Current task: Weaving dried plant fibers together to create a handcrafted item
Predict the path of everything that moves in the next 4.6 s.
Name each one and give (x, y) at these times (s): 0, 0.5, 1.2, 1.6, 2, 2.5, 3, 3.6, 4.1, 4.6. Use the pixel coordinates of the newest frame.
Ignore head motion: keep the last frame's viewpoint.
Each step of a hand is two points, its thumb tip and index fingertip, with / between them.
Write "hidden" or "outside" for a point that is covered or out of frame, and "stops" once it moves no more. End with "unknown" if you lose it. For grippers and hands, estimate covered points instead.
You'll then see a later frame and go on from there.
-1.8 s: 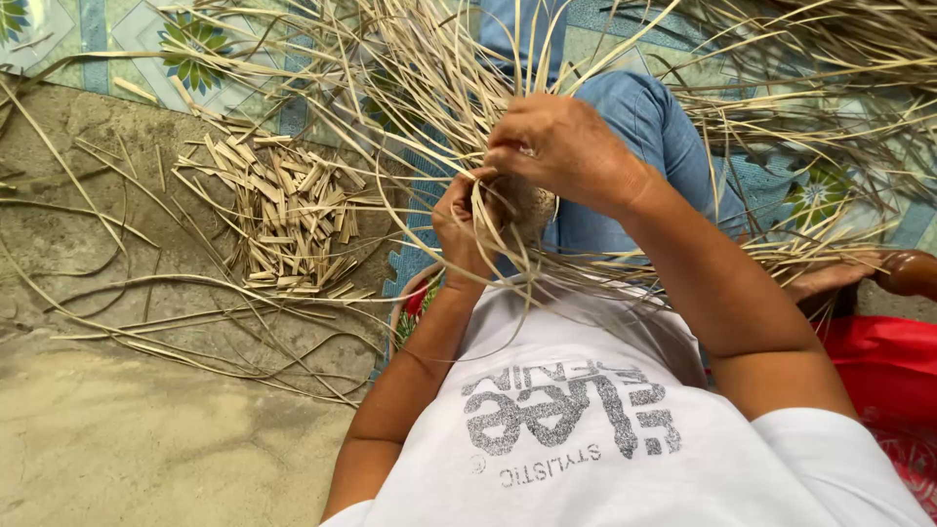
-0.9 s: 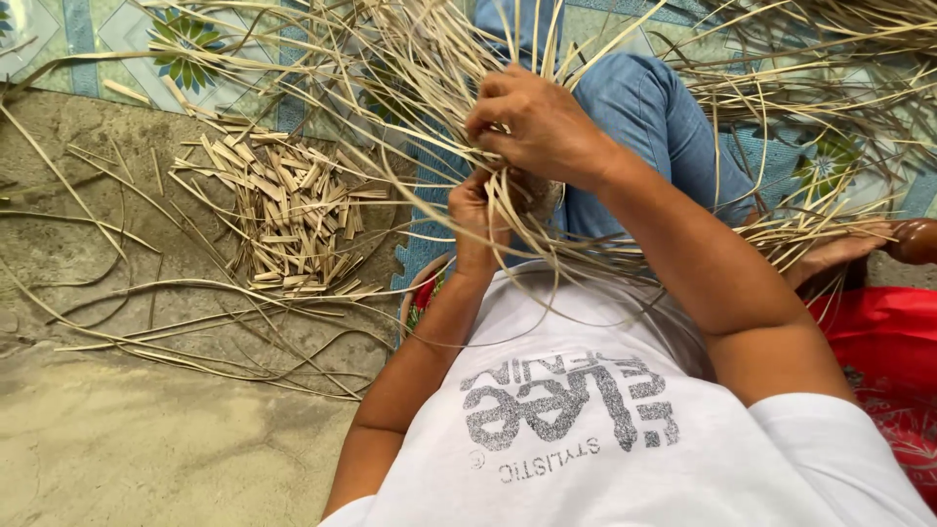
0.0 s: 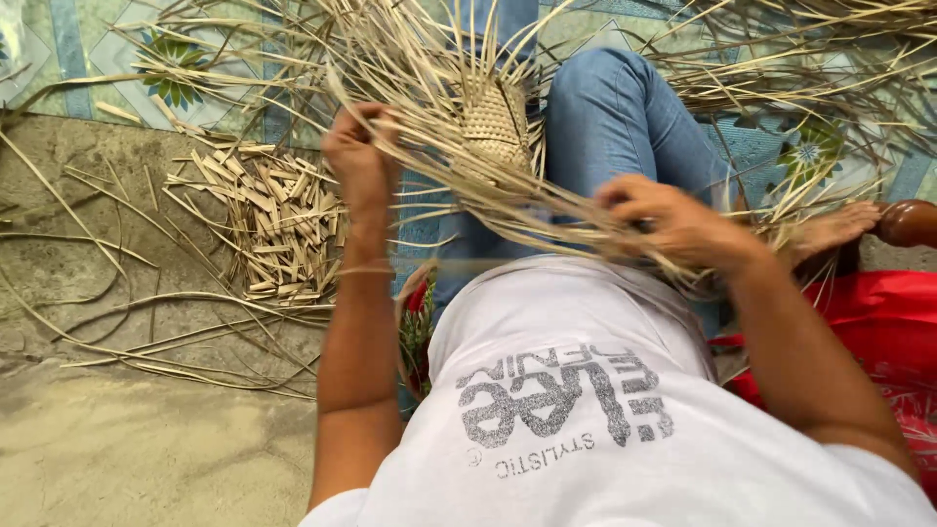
partly woven straw piece with long loose strands: (495, 129) (524, 143) (532, 152) (538, 147) (534, 181) (633, 155) (618, 122) (499, 147) (453, 152) (453, 148)
left hand: (393, 109)/(392, 110) (395, 179)/(385, 160) (455, 66)/(428, 24) (460, 196)/(470, 199) (432, 146)/(479, 159) (408, 155)/(430, 163) (391, 97)/(410, 113) (478, 185)/(463, 157) (447, 186)/(441, 185) (464, 193)/(440, 182)
right hand: (610, 249)/(612, 242) (776, 166)/(835, 118) (562, 233)/(559, 222) (574, 216)/(577, 208) (564, 292)/(559, 273) (575, 269)/(600, 281) (565, 251)/(581, 259) (528, 237)/(531, 224) (522, 137)/(497, 91) (641, 25)/(646, 22)

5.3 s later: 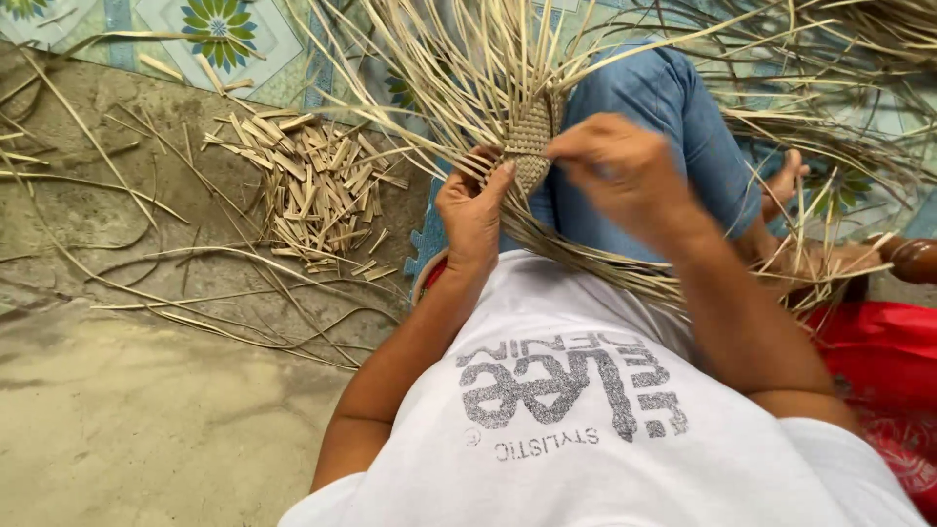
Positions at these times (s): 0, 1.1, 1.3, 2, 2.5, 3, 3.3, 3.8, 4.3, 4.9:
partly woven straw piece with long loose strands: (527, 143) (524, 142) (524, 142) (537, 149) (540, 128) (534, 132) (526, 138) (504, 137) (514, 144) (508, 130)
left hand: (509, 171)/(496, 150) (505, 154)/(486, 129) (504, 153)/(489, 134) (521, 185)/(511, 179) (517, 147)/(513, 145) (471, 168)/(446, 141) (481, 170)/(485, 174) (464, 173)/(464, 160) (480, 156)/(483, 155) (471, 160)/(468, 143)
right hand: (567, 165)/(550, 152) (509, 135)/(501, 121) (501, 140)/(498, 122) (361, 284)/(374, 279) (355, 377)/(352, 382) (548, 180)/(564, 130) (523, 170)/(499, 148) (474, 149)/(458, 146) (470, 153)/(472, 158) (457, 140)/(453, 116)

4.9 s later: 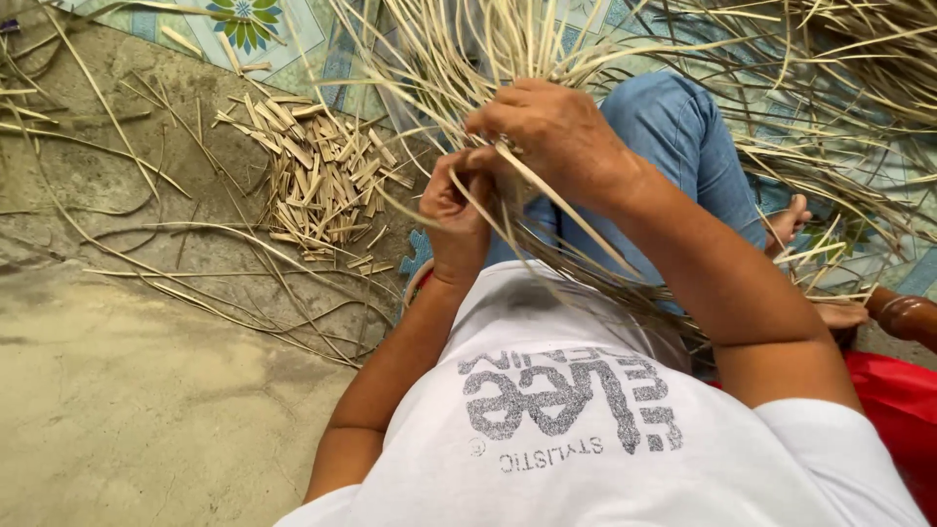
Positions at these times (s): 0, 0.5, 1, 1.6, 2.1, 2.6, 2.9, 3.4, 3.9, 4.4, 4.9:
partly woven straw piece with long loose strands: (527, 146) (533, 149) (533, 141) (531, 138) (532, 149) (539, 148) (545, 151) (515, 131) (537, 133) (560, 162) (558, 166)
left hand: (487, 173)/(486, 156) (509, 187)/(505, 171) (487, 167)/(492, 163) (502, 166)/(499, 160) (507, 177)/(506, 172) (506, 167)/(504, 169) (509, 171)/(502, 168) (257, 55)/(260, 67) (510, 153)/(520, 161) (546, 174)/(549, 174) (535, 188)/(528, 192)
right hand: (477, 152)/(475, 127) (463, 154)/(464, 151) (509, 202)/(503, 195) (513, 179)/(505, 178) (468, 144)/(455, 136) (524, 197)/(515, 185) (495, 243)/(498, 227) (804, 241)/(809, 243) (631, 136)/(622, 122) (557, 171)/(559, 167) (382, 283)/(373, 289)

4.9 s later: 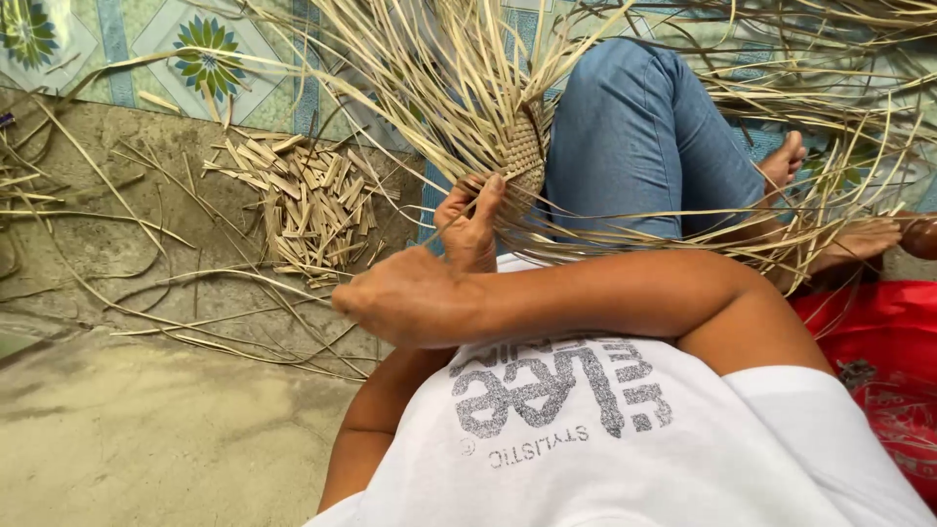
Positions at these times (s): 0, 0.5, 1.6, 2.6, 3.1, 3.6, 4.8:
partly woven straw piece with long loose strands: (518, 154) (525, 156) (499, 149) (495, 147) (497, 153) (492, 155) (515, 144)
left hand: (499, 180)/(493, 185) (510, 178)/(507, 183) (471, 189)/(476, 194) (473, 180)/(482, 173) (453, 165)/(459, 160) (467, 168)/(470, 167) (503, 173)/(496, 175)
right hand: (364, 299)/(356, 306) (321, 376)/(309, 383) (463, 175)/(468, 170) (459, 150)/(456, 161) (467, 186)/(469, 190) (432, 133)/(429, 127) (511, 182)/(499, 181)

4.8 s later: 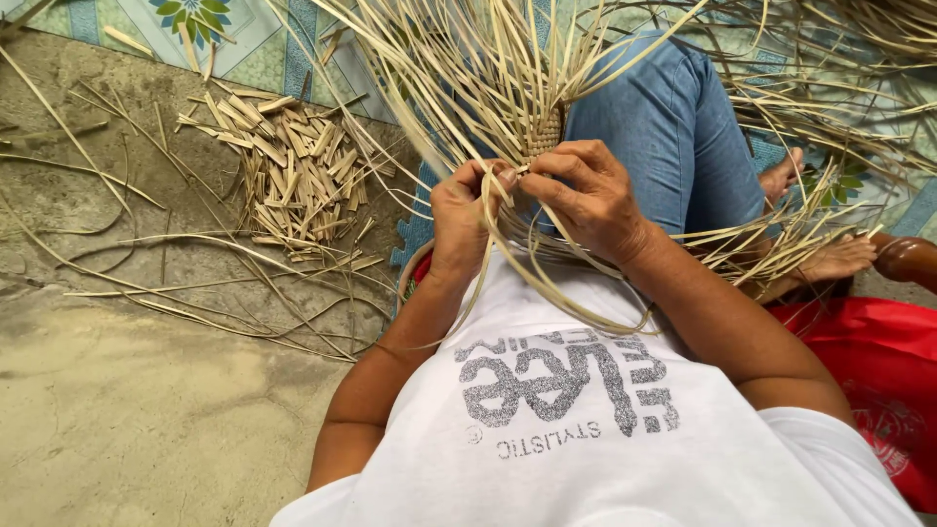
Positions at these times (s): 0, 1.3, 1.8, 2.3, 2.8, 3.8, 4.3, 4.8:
partly woven straw piece with long loose strands: (536, 143) (545, 139) (549, 154) (553, 154) (552, 153) (544, 152) (538, 134) (523, 142)
left hand: (518, 171)/(510, 173) (512, 158)/(509, 159) (548, 197)/(538, 179) (531, 177)/(523, 158) (519, 160)/(514, 164) (423, 70)/(426, 72) (247, 103)/(303, 108) (446, 76)/(461, 23)
right hand: (531, 183)/(518, 181) (532, 192)/(522, 181) (455, 126)/(418, 112) (523, 157)/(525, 151) (546, 214)/(537, 210) (568, 274)/(547, 260) (875, 218)/outside (532, 212)/(546, 213)

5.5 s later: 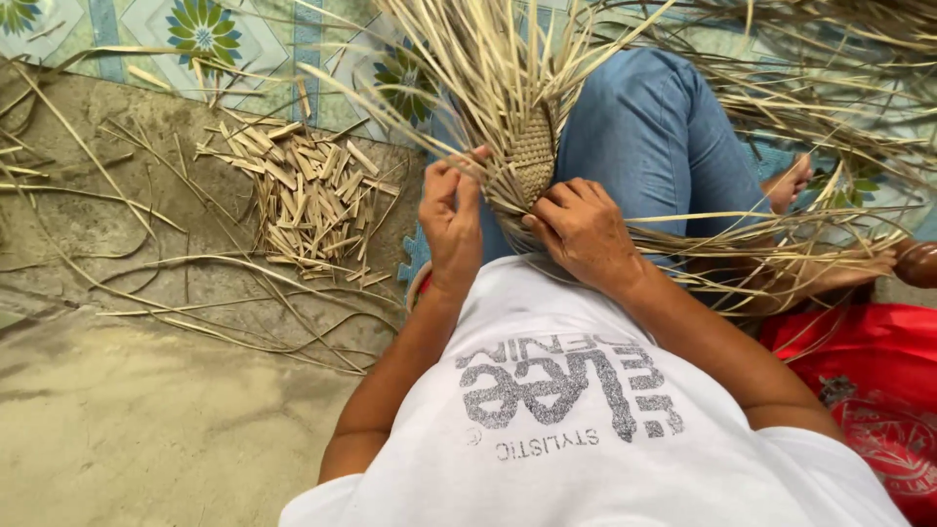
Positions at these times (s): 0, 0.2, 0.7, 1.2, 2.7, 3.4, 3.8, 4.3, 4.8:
partly woven straw piece with long loose strands: (527, 154) (528, 156) (550, 157) (552, 164) (565, 174) (568, 155) (556, 149) (542, 159) (536, 156)
left hand: (474, 176)/(487, 156) (501, 189)/(496, 163) (535, 177)/(530, 170) (541, 181)/(536, 173) (561, 186)/(547, 198) (503, 248)/(525, 244) (531, 187)/(518, 197) (509, 194)/(508, 190) (495, 201)/(505, 186)
right hand: (526, 215)/(541, 220) (528, 217)/(542, 222) (546, 178)/(541, 164) (550, 179)/(542, 166) (431, 233)/(406, 236) (602, 137)/(604, 119) (572, 192)/(581, 146) (513, 196)/(506, 191) (514, 183)/(499, 169)

